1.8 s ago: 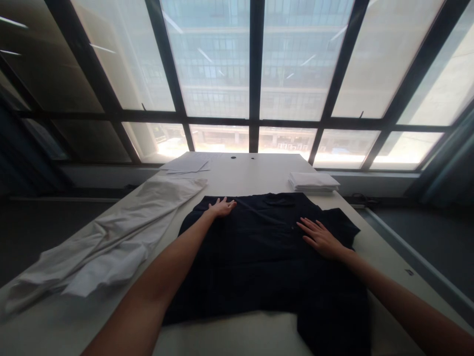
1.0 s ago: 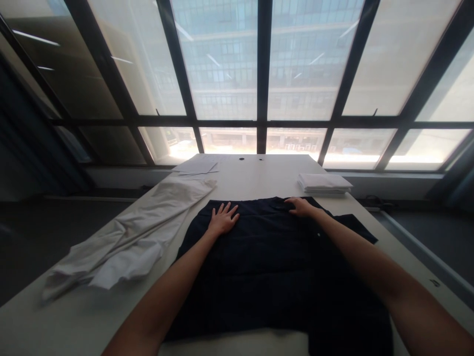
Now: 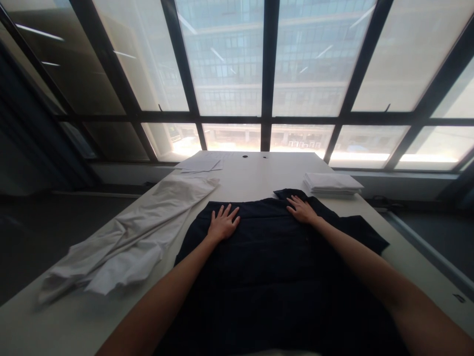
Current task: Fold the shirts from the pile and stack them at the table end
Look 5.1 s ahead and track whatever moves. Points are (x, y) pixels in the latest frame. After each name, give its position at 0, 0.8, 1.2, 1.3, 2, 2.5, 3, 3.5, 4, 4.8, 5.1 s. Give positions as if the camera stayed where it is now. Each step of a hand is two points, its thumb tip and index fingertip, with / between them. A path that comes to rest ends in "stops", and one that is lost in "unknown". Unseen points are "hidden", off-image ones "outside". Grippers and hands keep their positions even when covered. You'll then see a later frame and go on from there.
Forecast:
dark navy short-sleeved shirt: (276, 269) (274, 263) (271, 261) (271, 261) (283, 259) stops
right hand: (287, 205)/(287, 197) (298, 206)/(301, 199) (294, 217)/(294, 208) (292, 220)/(292, 211) (310, 222)/(310, 212) stops

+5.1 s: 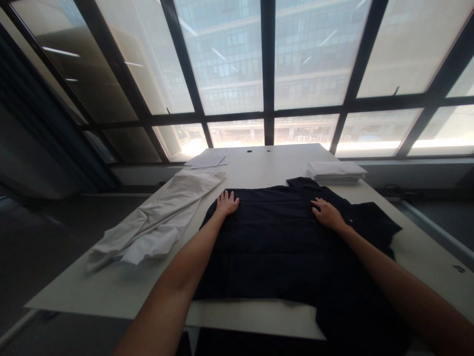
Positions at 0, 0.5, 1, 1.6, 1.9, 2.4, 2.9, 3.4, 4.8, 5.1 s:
dark navy short-sleeved shirt: (284, 243) (281, 243) (277, 244) (277, 246) (276, 245) (276, 247) (276, 247) (274, 245) (280, 243) (287, 242)
left hand: (239, 198)/(233, 192) (277, 205)/(274, 196) (276, 204)/(274, 196) unknown
right hand: (313, 208)/(311, 201) (311, 208)/(310, 201) (280, 202)/(281, 194) (310, 189)/(316, 188) (304, 182)/(309, 182) (286, 180)/(291, 178) (302, 188)/(308, 183) (306, 191)/(311, 185) (312, 217)/(311, 208) (311, 217)/(312, 208)

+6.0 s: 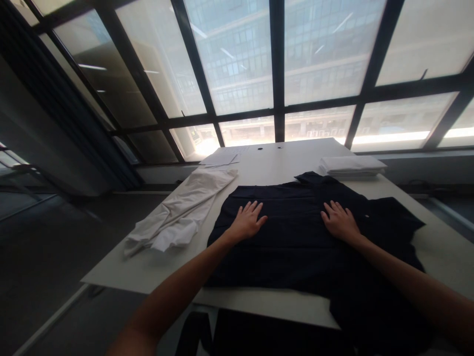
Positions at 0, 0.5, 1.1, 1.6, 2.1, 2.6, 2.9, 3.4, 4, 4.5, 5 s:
dark navy short-sleeved shirt: (302, 235) (291, 239) (289, 238) (287, 237) (290, 234) (290, 238) (290, 240) (290, 238) (289, 233) stops
left hand: (266, 217)/(262, 204) (291, 199)/(287, 191) (286, 199)/(284, 192) (292, 204)/(293, 197) (351, 286)/(374, 279) (351, 343)/(381, 312) (354, 318)/(363, 322) (352, 299)/(358, 307) (339, 235)/(351, 248) (329, 251)/(332, 241) (336, 258)/(344, 255)
right hand: (323, 212)/(325, 204) (321, 211)/(324, 202) (324, 209)/(328, 201) (334, 209)/(333, 201) (381, 253)/(367, 243) (398, 321)/(381, 309) (395, 317)/(378, 304) (392, 321)/(375, 302) (388, 266)/(376, 260) (367, 243)/(372, 243) (345, 254)/(331, 239)

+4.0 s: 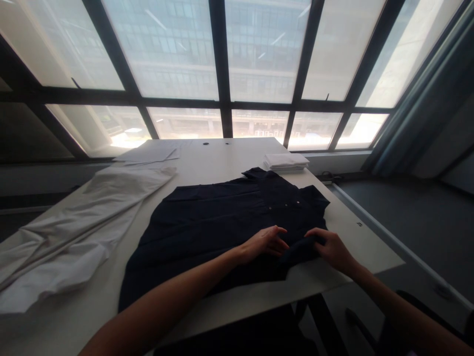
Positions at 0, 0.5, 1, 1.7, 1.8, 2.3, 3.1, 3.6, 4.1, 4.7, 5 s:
dark navy short-sleeved shirt: (236, 233) (235, 233) (235, 234) (235, 234) (234, 234) (235, 234) (241, 238) (242, 241) (237, 240) stops
left hand: (279, 226)/(288, 234) (273, 241)/(274, 232) (278, 246)/(283, 241) (287, 272)/(299, 252) (289, 278)/(302, 259) (293, 292)/(304, 261) (274, 239)/(281, 234) (268, 229)/(276, 226) stops
right hand: (312, 241)/(305, 239) (299, 227)/(302, 226) (285, 240)/(274, 229) (292, 227)/(284, 214) (288, 222)/(281, 211) (265, 209)/(260, 201) (258, 172)/(256, 168) (259, 174)/(255, 165) (260, 174)/(259, 168) (264, 170)/(263, 162) (268, 181)/(266, 172)

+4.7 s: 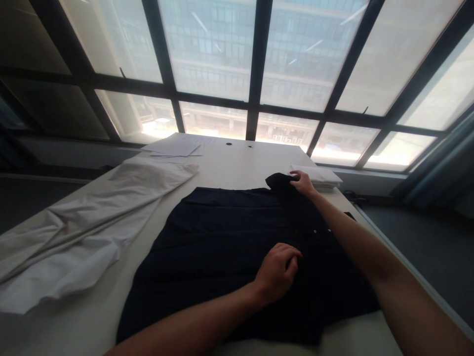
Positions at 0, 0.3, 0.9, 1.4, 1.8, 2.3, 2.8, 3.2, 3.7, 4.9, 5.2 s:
left hand: (296, 258)/(306, 258) (295, 258)/(305, 259) (293, 254)/(301, 256) (288, 196)/(288, 193) (292, 202)/(292, 193) (291, 201)/(284, 191) (270, 194)/(264, 186) (245, 193)/(241, 185) (211, 193)/(208, 186) (297, 221)/(296, 211) (296, 220)/(295, 211)
right hand: (291, 182)/(290, 173) (294, 197)/(293, 186) (285, 207)/(283, 205) (290, 203)/(291, 193) (295, 199)/(293, 191) stops

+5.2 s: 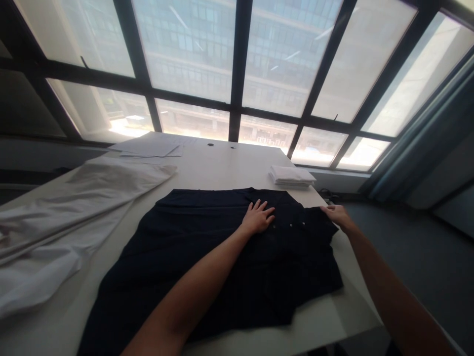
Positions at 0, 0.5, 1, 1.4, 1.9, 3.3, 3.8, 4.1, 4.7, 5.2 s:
right hand: (320, 207)/(323, 211) (310, 219)/(310, 222) (300, 217)/(300, 207) (297, 216)/(298, 206) (300, 219)/(300, 209) (307, 240)/(307, 227) (342, 235)/(329, 223) (321, 240)/(311, 232) (329, 236)/(317, 229) (329, 242)/(321, 231)

